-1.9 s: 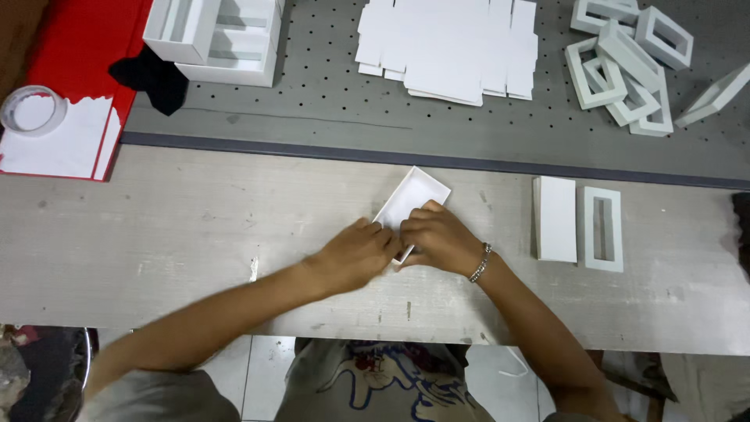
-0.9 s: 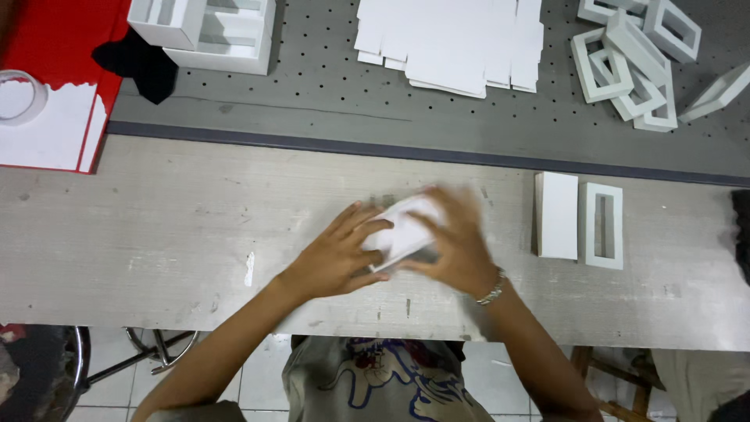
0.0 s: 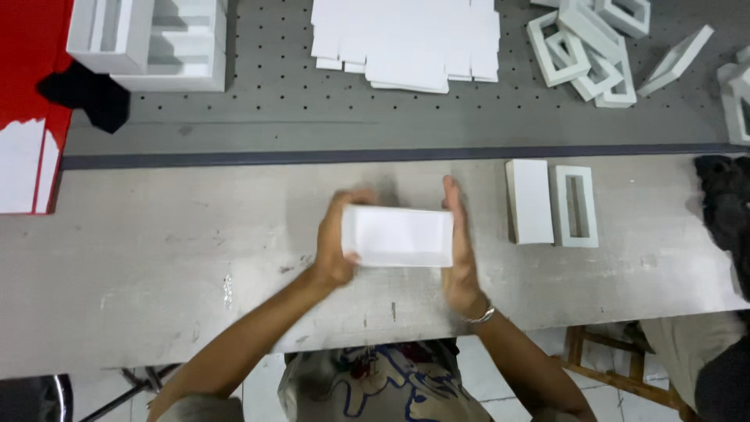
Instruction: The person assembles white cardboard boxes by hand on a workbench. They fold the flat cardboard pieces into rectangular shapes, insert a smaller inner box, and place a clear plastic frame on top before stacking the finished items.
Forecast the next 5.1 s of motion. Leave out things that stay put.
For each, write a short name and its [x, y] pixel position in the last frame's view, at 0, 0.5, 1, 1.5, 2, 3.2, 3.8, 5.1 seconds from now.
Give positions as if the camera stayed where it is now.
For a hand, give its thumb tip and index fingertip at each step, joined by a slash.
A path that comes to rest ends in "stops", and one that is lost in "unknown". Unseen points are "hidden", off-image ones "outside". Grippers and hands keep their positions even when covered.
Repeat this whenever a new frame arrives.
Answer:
white cardboard box tray: [398, 236] [390, 223] [390, 221] [389, 227] [390, 227] [394, 224] [394, 225] [370, 229]
white rectangular card insert: [532, 200] [530, 200] [532, 199] [459, 236] [400, 227] [395, 225] [392, 228] [369, 230]
left hand: [356, 265]/[369, 197] [358, 265]/[359, 189] [361, 257]/[365, 193] [359, 272]/[365, 199] [361, 274]/[367, 201] [365, 261]/[360, 234] [363, 263]/[359, 235] [351, 258]/[343, 176]
right hand: [465, 270]/[456, 185] [519, 221]/[553, 211] [539, 213]/[559, 206] [474, 234]/[498, 204] [414, 209]/[423, 206] [437, 229]/[434, 214] [431, 238]/[431, 224] [416, 266]/[405, 263]

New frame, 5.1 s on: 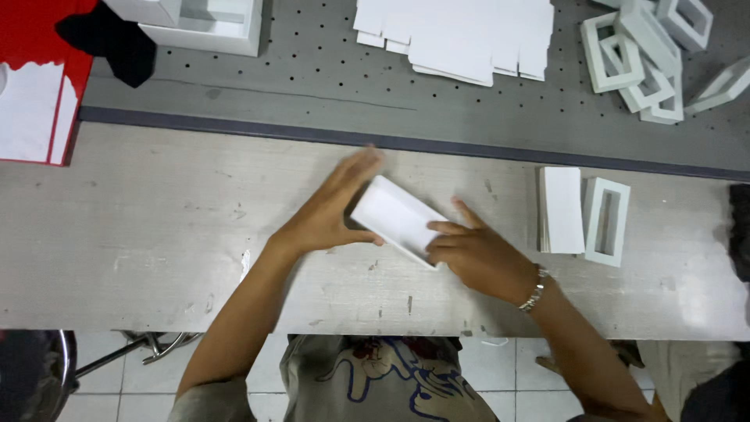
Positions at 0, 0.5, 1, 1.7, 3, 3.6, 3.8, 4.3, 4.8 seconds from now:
white cardboard box tray: [402, 220] [426, 228] [424, 228] [431, 227] [463, 239] [455, 243] [445, 236] [446, 227] [446, 227]
white rectangular card insert: [401, 222] [419, 223] [417, 224] [431, 228] [464, 242] [458, 240] [451, 234] [446, 225] [445, 225]
white rectangular foam frame: [606, 222] [606, 222] [606, 222] [606, 222] [509, 230] [456, 240] [446, 233] [443, 224] [443, 227]
left hand: [382, 250]/[384, 163] [392, 257]/[404, 191] [393, 255]/[404, 196] [396, 255]/[406, 191] [435, 236]/[439, 180] [428, 271]/[440, 209] [405, 261]/[420, 193] [402, 247]/[419, 197] [408, 235]/[421, 200]
right hand: [442, 263]/[431, 259] [395, 291]/[381, 231] [384, 272]/[390, 235] [492, 217]/[498, 196] [540, 241]/[559, 224] [472, 272]/[489, 211] [463, 268]/[485, 211] [462, 252]/[477, 203] [467, 251]/[473, 209]

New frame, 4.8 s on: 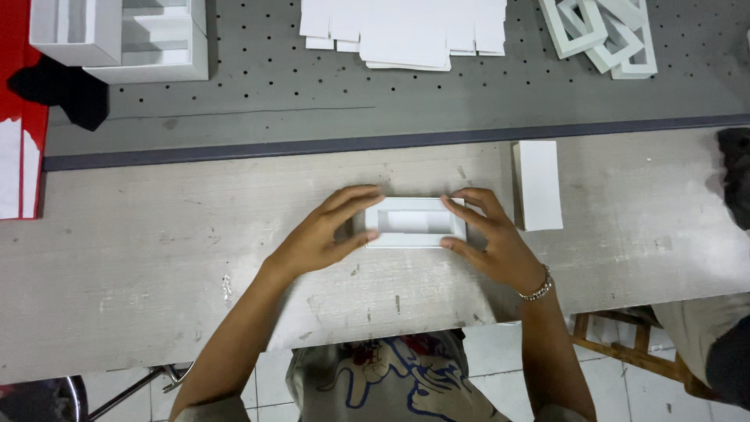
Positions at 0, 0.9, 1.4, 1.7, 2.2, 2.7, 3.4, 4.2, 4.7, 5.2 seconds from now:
white cardboard box tray: [416, 223] [419, 227] [422, 222] [412, 219] [321, 220] [271, 167] [134, 7] [144, 0] stops
white rectangular foam frame: [416, 222] [419, 228] [422, 222] [420, 220] [321, 219] [273, 168] [137, 7] outside stops
white box with foam insert: [76, 23] [76, 23] [76, 23] [76, 23] [76, 23] [76, 23] [76, 23] outside outside outside
left hand: [377, 237]/[385, 200] [370, 229]/[381, 212] [402, 226]/[405, 222] [411, 239]/[419, 232] [397, 260]/[395, 232] [283, 205]/[284, 183] [137, 67]/[157, 48] [61, 47]/[87, 38] [90, 57]/[76, 14] [117, 53]/[113, 37]
right hand: [443, 243]/[443, 200] [451, 242]/[443, 219] [446, 241]/[438, 218] [438, 246]/[436, 212] [395, 260]/[377, 238] [392, 243]/[383, 232] [381, 248]/[374, 243] stops

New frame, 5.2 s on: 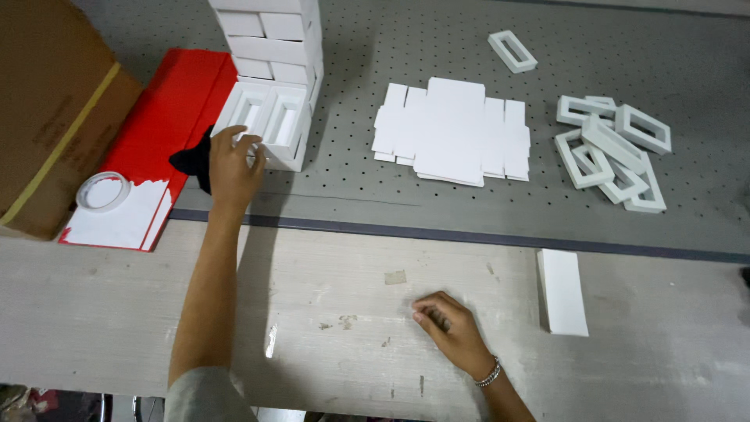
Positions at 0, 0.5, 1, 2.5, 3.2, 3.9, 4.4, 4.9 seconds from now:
flat die-cut cardboard blank: [451, 130] [451, 130] [453, 130] [407, 283] [401, 276] [406, 285] stops
left hand: [258, 148]/[259, 139] [347, 255]/[351, 238] [343, 248]/[346, 236] [362, 318]/[378, 306] [408, 351]/[404, 296] [385, 303]/[357, 253] [373, 356]/[386, 336] [379, 324]/[391, 297]
right hand: [416, 316]/[412, 310] [442, 179]/[447, 149] [461, 162]/[458, 161] [448, 327]/[435, 314] [424, 335]/[427, 302] [427, 306]/[454, 266] [435, 367]/[423, 342] [430, 324]/[426, 290]

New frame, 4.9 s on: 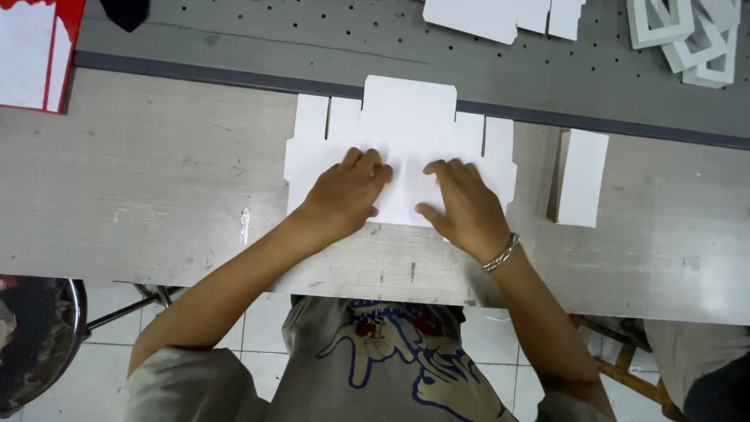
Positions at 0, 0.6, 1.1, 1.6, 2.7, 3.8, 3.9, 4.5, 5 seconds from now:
flat die-cut cardboard blank: [402, 171] [401, 165] [400, 161] [401, 167] [398, 168] [397, 167] [398, 167] [432, 116] [365, 169]
left hand: [368, 210]/[384, 180] [396, 298]/[397, 207] [386, 294]/[392, 211] [388, 231]/[390, 191] [407, 194]/[425, 144] [395, 191]/[393, 140] [391, 197]/[393, 172] [322, 201]/[329, 174] [333, 229]/[383, 202]
right hand: [427, 210]/[427, 173] [374, 261]/[394, 213] [403, 263]/[416, 216] [418, 229]/[419, 197] [423, 180]/[422, 146] [392, 176]/[391, 131] [417, 157]/[417, 108] [503, 108]/[504, 104] [425, 269]/[428, 257]

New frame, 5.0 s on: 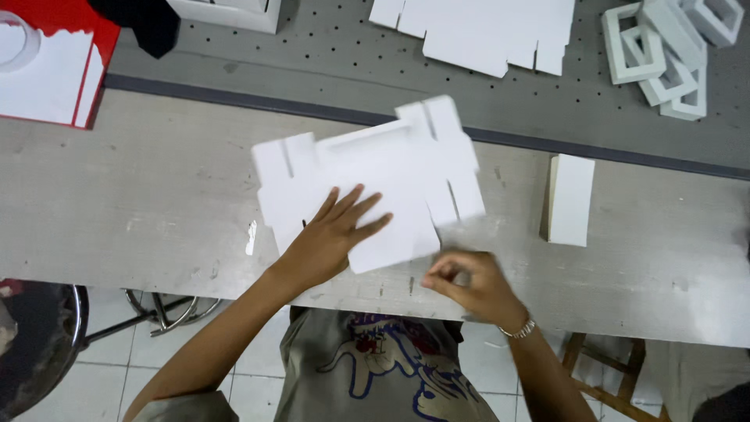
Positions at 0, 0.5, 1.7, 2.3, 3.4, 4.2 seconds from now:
flat die-cut cardboard blank: [370, 190] [399, 216] [401, 209] [404, 200] [406, 192] [408, 191]
left hand: [338, 245]/[386, 221] [366, 262]/[397, 254] [400, 307]/[399, 217] [381, 209]/[385, 195] [374, 237]/[398, 224] [407, 321]/[401, 227]
right hand: [425, 284]/[428, 274] [447, 266]/[421, 238] [399, 271]/[417, 225] [447, 221]/[463, 191] [430, 235]/[429, 230] [386, 273]/[399, 228]

